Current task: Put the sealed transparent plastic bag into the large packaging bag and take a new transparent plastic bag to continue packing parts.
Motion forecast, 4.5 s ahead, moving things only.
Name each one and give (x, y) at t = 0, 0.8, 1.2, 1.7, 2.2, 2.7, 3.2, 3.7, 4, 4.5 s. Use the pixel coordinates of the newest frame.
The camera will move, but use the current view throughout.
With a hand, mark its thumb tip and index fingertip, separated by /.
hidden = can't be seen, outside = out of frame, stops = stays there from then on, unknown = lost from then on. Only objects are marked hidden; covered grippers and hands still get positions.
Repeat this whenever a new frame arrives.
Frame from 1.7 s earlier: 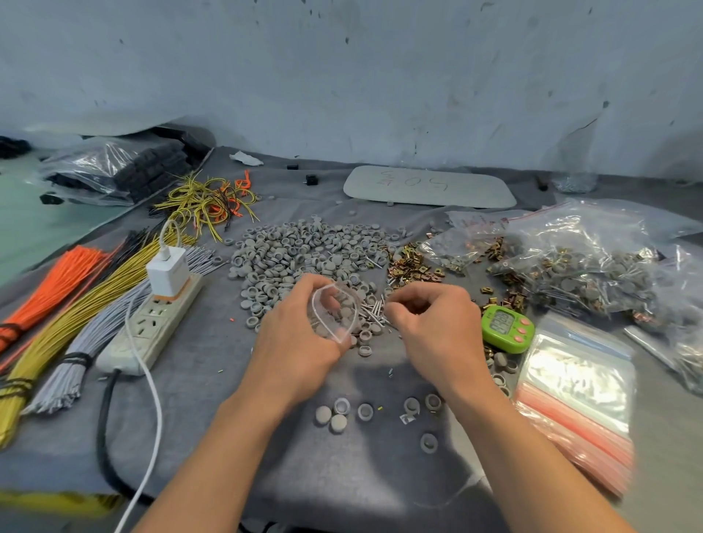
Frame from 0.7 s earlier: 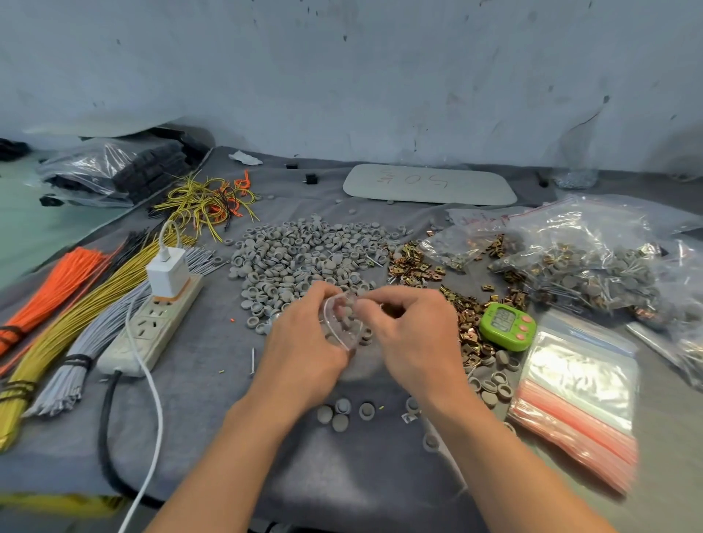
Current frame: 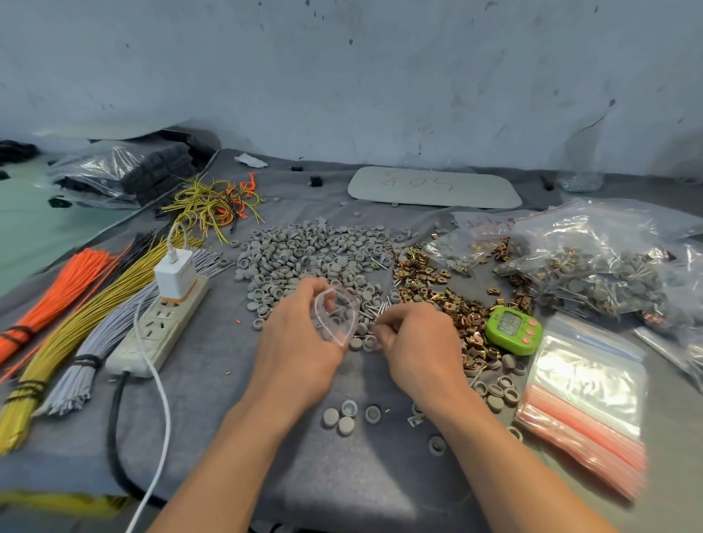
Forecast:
small transparent zip bag: (335, 314) (343, 324) (312, 293) (344, 323) (312, 295) (336, 321) (361, 325) stops
left hand: (352, 326)/(335, 299) (357, 350)/(353, 309) (331, 312)/(316, 279) (353, 344)/(349, 305) (328, 307)/(308, 278) (342, 329)/(331, 302) (375, 347)/(366, 314) (373, 335)/(358, 307) (370, 340)/(355, 314) (373, 338)/(358, 308)
right hand: (382, 327)/(372, 332) (344, 332)/(340, 315) (365, 344)/(367, 338) (347, 329)/(340, 318) (435, 309)/(420, 307) (431, 342)/(424, 342) (363, 322)/(354, 327) (409, 320)/(411, 324) (430, 321)/(426, 331) (428, 325)/(419, 327)

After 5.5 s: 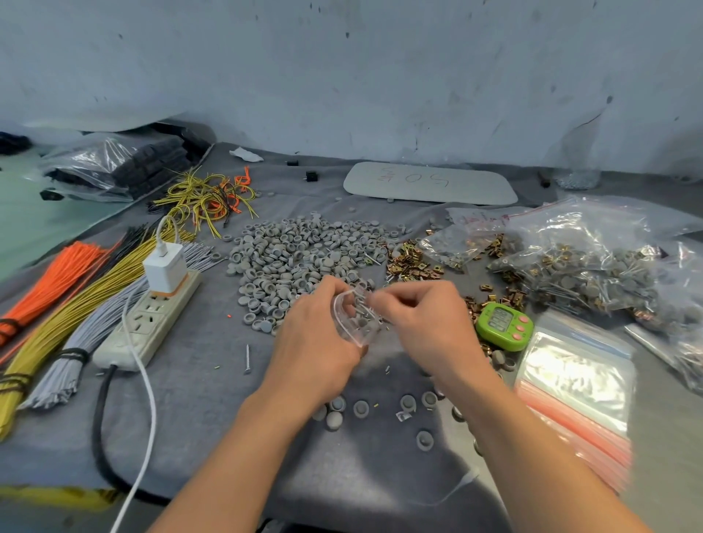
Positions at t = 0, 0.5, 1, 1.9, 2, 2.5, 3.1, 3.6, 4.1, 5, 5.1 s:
right hand: (367, 296)/(363, 308) (411, 322)/(414, 334) (411, 305)/(407, 314) (418, 312)/(408, 302) (423, 314)/(414, 311) (346, 319)/(345, 313) (418, 316)/(417, 315) (424, 306)/(417, 308) (362, 308)/(362, 306) (409, 312)/(418, 320) (404, 312)/(416, 321)

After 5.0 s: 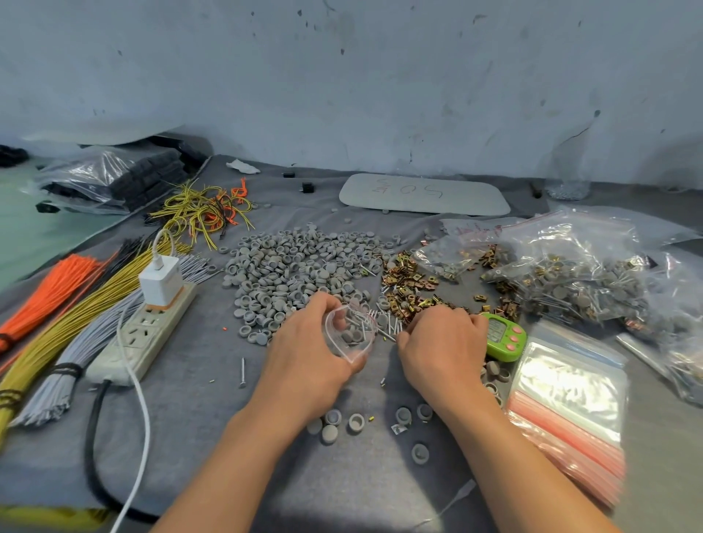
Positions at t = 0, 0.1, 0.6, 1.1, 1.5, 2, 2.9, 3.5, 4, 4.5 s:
small transparent zip bag: (349, 332) (349, 331) (352, 333) (353, 335) (356, 334) (354, 328) (368, 312) (404, 338) stops
small brass clip nut: hidden hidden hidden hidden hidden hidden hidden (448, 327) (441, 333) (434, 342)
left hand: (367, 355)/(344, 322) (368, 354)/(346, 321) (371, 357)/(348, 321) (369, 353)/(348, 323) (374, 352)/(351, 323) (373, 348)/(357, 318) (383, 340)/(364, 290) (433, 363)/(410, 279) (433, 340)/(444, 313) (430, 353)/(434, 320)
right hand: (404, 323)/(413, 332) (400, 324)/(412, 332) (416, 329)/(417, 332) (424, 326)/(417, 324) (396, 304)/(390, 307) (428, 298)/(421, 295) (474, 343)/(455, 346) (449, 319)/(444, 318) (436, 344)/(437, 325) (433, 359)/(425, 331)

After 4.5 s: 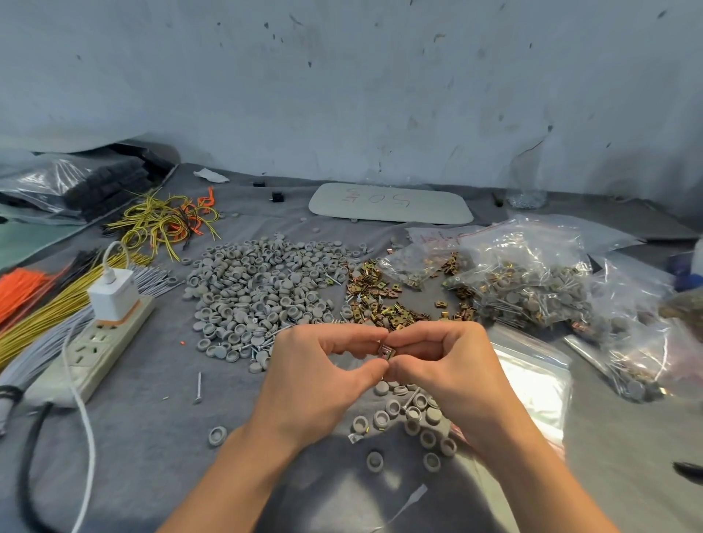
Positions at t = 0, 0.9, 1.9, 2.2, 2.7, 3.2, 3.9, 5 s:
small transparent zip bag: (355, 353) (362, 355) (365, 344) (354, 334) (315, 304) (345, 335) stops
small brass clip nut: (386, 351) (398, 334) hidden hidden hidden hidden hidden hidden
left hand: (382, 361)/(386, 329) (377, 340)/(384, 320) (369, 371)/(365, 297) (366, 354)/(361, 302) (328, 322)/(317, 271) (363, 359)/(360, 299) (361, 348)/(352, 298) (356, 351)/(351, 303)
right hand: (386, 367)/(377, 340) (399, 335)/(389, 343) (396, 324)/(398, 321) (379, 320)/(360, 312) (399, 335)/(397, 315) (362, 332)/(340, 324) (409, 367)/(396, 366) (395, 358)/(372, 338)

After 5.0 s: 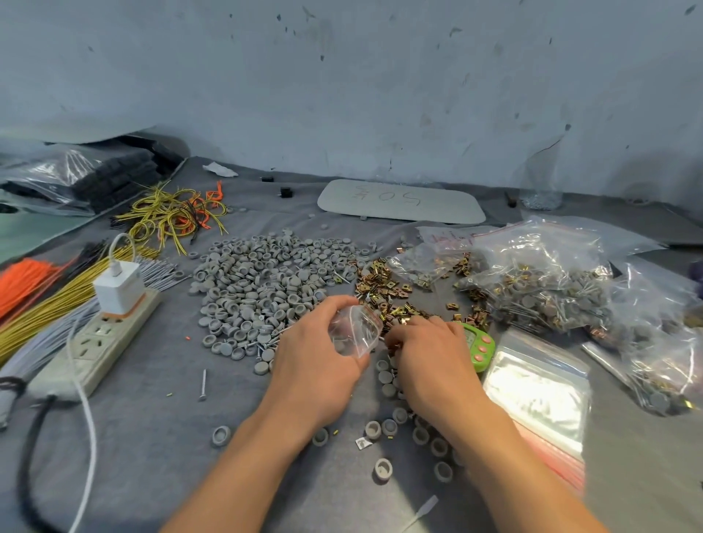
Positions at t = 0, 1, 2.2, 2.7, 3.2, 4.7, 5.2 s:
small transparent zip bag: (355, 331) (373, 342) (351, 330) (359, 335) (355, 343) (366, 344) (358, 348)
left hand: (364, 353)/(360, 303) (395, 360)/(382, 288) (358, 346)/(338, 291) (361, 355)/(345, 293) (389, 345)/(397, 326) (393, 361)/(395, 326) (399, 362)/(390, 323)
right hand: (405, 360)/(380, 339) (431, 352)/(416, 337) (439, 378)/(428, 383) (419, 350)/(408, 350) (393, 334)/(375, 335) (390, 351)/(384, 340) (379, 359)/(376, 336)

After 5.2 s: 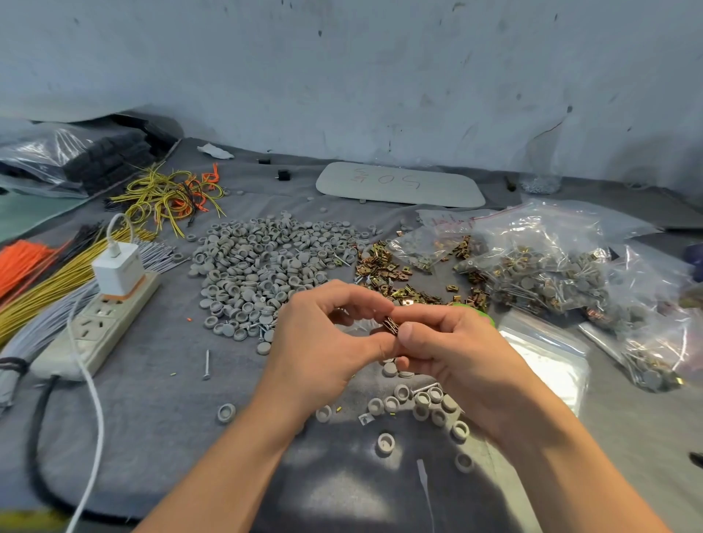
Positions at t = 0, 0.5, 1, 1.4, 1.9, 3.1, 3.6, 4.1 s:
small transparent zip bag: (362, 326) (357, 327) (366, 333) (364, 333) (311, 283) (331, 315) stops
small brass clip nut: (391, 325) (386, 324) (402, 310) hidden hidden hidden hidden hidden
left hand: (403, 340)/(395, 301) (398, 336)/(387, 312) (371, 325)/(374, 256) (376, 371)/(371, 279) (337, 294)/(330, 267) (337, 322)/(332, 283) stops
right hand: (384, 337)/(381, 315) (389, 335)/(380, 321) (405, 321)/(399, 309) (388, 330)/(381, 327) (426, 300)/(409, 289) (379, 362)/(377, 362) (398, 368)/(388, 372) (400, 352)/(383, 345)

